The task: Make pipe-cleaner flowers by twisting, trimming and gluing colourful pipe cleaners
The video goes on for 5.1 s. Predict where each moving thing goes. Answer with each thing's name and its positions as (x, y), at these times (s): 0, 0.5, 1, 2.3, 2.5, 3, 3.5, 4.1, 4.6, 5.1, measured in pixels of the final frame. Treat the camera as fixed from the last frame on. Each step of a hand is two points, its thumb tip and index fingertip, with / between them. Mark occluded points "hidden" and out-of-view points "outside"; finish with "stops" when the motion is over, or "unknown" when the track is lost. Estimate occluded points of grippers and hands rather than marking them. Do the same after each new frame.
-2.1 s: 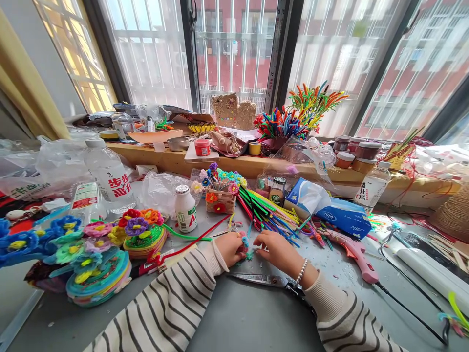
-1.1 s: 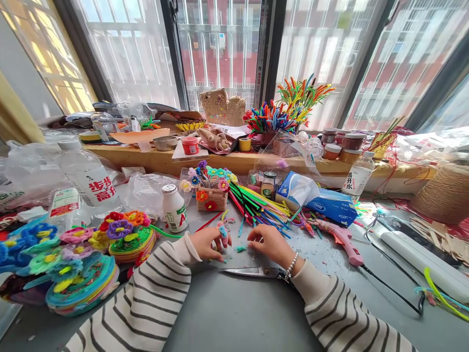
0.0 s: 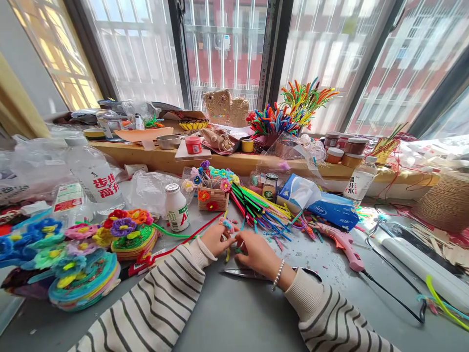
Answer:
long blue pipe cleaner: hidden hidden hidden hidden hidden hidden (275, 236) (270, 231) (273, 187) (275, 203)
short teal pipe cleaner piece: (243, 225) (301, 212) (297, 216) stops
left hand: (237, 241)/(235, 239) (236, 235)/(235, 236) (241, 256)/(248, 241) (235, 226)/(241, 222) (236, 226)/(239, 223) (235, 227)/(235, 229) (254, 241)/(258, 223) (255, 246)/(257, 228) (255, 246)/(257, 227) (245, 214)/(251, 204)
right hand: (242, 255)/(238, 246) (311, 194)/(309, 191) (306, 204)/(303, 205) (264, 221)/(257, 216) (262, 215)/(256, 210) (260, 225)/(253, 228) (264, 225)/(262, 225) (265, 219)/(267, 222) (288, 192)/(289, 199) (291, 206)/(292, 213)

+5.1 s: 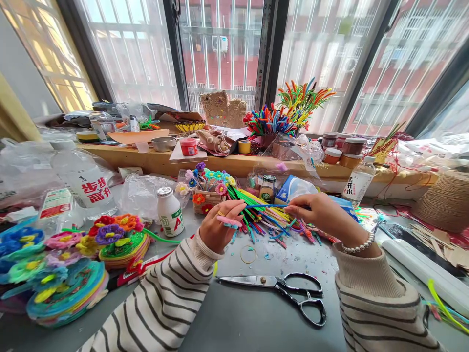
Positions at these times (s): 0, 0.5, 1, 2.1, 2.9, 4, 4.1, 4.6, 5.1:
long blue pipe cleaner: (271, 206) (254, 197) (243, 229) (229, 240) (230, 243) (230, 237) (229, 236) (229, 224) (225, 226)
left hand: (240, 219)/(246, 208) (237, 217)/(237, 221) (247, 232)/(244, 234) (233, 243)/(229, 245) (234, 244)/(230, 246) (232, 239)/(230, 243) (232, 238)/(229, 241) (231, 227)/(227, 232) (230, 225)/(227, 235)
right hand: (287, 209)/(289, 217) (287, 189)/(295, 174) (250, 213)/(252, 218) (318, 185)/(315, 187) (316, 199)/(317, 209) (315, 189)/(312, 192) (328, 190)/(326, 193) (291, 198)/(290, 207) (278, 220)/(277, 221)

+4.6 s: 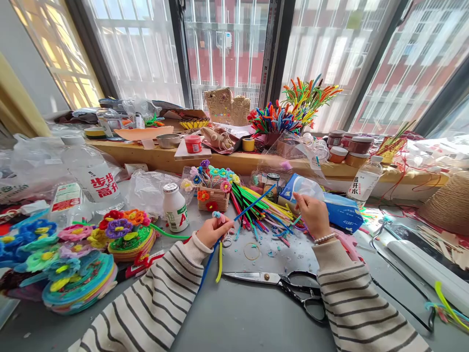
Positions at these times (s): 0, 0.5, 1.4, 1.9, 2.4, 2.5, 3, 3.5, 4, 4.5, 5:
long blue pipe cleaner: (233, 221) (229, 223) (224, 220) (236, 239) (235, 238) (239, 236) (273, 207) (268, 211) (269, 212) (268, 208) (249, 224)
long blue pipe cleaner: hidden hidden (308, 175) (226, 237) (240, 227) (241, 230) (275, 205) (270, 212) (271, 212) (270, 209) (245, 235)
left hand: (235, 223)/(231, 228) (234, 222)/(231, 232) (229, 216)/(229, 219) (242, 228)/(243, 238) (243, 233)/(249, 238) (244, 235)/(249, 243) (242, 234)/(246, 244) (233, 233)/(233, 235) (229, 234)/(224, 237) (224, 226)/(221, 224) (213, 204)/(211, 199)
right hand: (296, 196)/(294, 205) (281, 218)/(280, 219) (379, 171)/(391, 164) (273, 199)/(274, 190) (262, 204)/(260, 204) (249, 215)/(246, 219) (285, 193)/(277, 203) (291, 195)/(286, 198) (297, 195)/(298, 198) (300, 193)/(295, 194) (276, 206)/(273, 207)

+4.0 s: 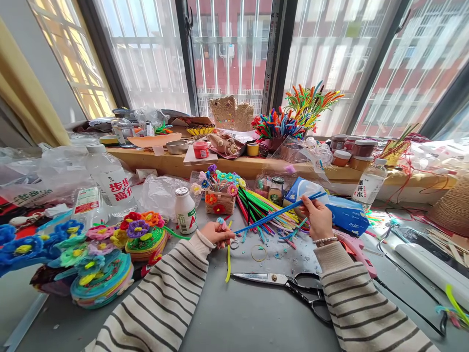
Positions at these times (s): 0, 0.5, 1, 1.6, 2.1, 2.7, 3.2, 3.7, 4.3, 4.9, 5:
long blue pipe cleaner: (276, 214) (274, 210) (256, 225) (255, 221) (253, 224) (253, 225) (254, 223) (255, 222) (255, 223) (254, 226) (253, 226)
long blue pipe cleaner: (278, 214) (276, 211) (253, 236) (253, 235) (252, 237) stops
left hand: (237, 235)/(233, 238) (232, 227)/(229, 226) (221, 207)/(219, 201) (221, 197)/(218, 195) (219, 197)/(215, 198) (218, 199)/(214, 201) (224, 201)/(223, 194) (228, 205)/(223, 196) (226, 203)/(226, 195) (231, 216)/(232, 214) (225, 203)/(226, 201)
right hand: (303, 197)/(303, 200) (305, 195)/(301, 197) (282, 208)/(279, 209) (278, 210)/(275, 212) (277, 211)/(275, 212) (276, 211)/(274, 212) (277, 210)/(274, 211) (281, 208)/(277, 209) stops

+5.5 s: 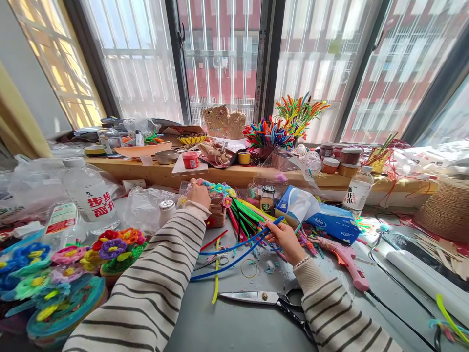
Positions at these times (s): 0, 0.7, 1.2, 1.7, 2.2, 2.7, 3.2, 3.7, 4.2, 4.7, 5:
long blue pipe cleaner: (237, 260) (236, 264) (236, 265) (234, 266) (235, 266) (235, 266) (236, 265) (234, 267) (234, 266) (232, 270) (233, 271)
small blue pipe-cleaner flower: hidden hidden hidden hidden (192, 167) (193, 164) (196, 170) (198, 175) (197, 175) stops
small purple pipe-cleaner flower: hidden hidden hidden hidden hidden (201, 156) (198, 164) (208, 175) (211, 180) stops
left hand: (205, 194)/(206, 189) (206, 186)/(204, 187) (211, 186)/(207, 188) (207, 177)/(208, 181) (208, 179)/(205, 176) (204, 179)/(204, 178) (205, 189)/(203, 188) (204, 197)/(207, 196) (211, 197)/(208, 193) (210, 190)/(208, 188) (207, 192)/(204, 190)

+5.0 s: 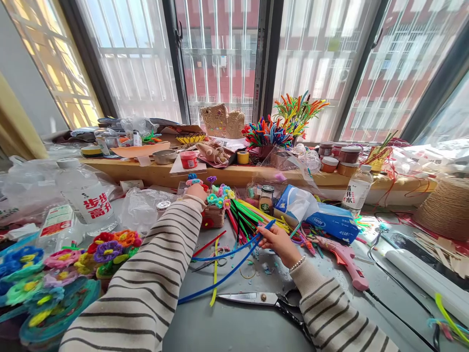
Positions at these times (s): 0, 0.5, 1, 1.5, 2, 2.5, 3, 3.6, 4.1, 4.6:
long blue pipe cleaner: (231, 252) (231, 251) (231, 252) (231, 252) (232, 251) (229, 251) (257, 230) (264, 225) (247, 260) (242, 251)
long blue pipe cleaner: (232, 272) (231, 272) (230, 273) (230, 274) (231, 273) (230, 274) (258, 232) (265, 226) (245, 266) (244, 252)
small blue pipe-cleaner flower: (193, 177) (208, 169) (205, 179) (205, 181) (205, 182) (203, 189) stops
right hand: (259, 228)/(258, 232) (259, 227)/(258, 232) (260, 228)/(258, 232) (259, 227)/(258, 231) (260, 227)/(259, 232) (261, 227)/(259, 230) (269, 219)/(266, 219) (288, 212)/(285, 213) (261, 226)/(257, 228) (258, 229)/(254, 232)

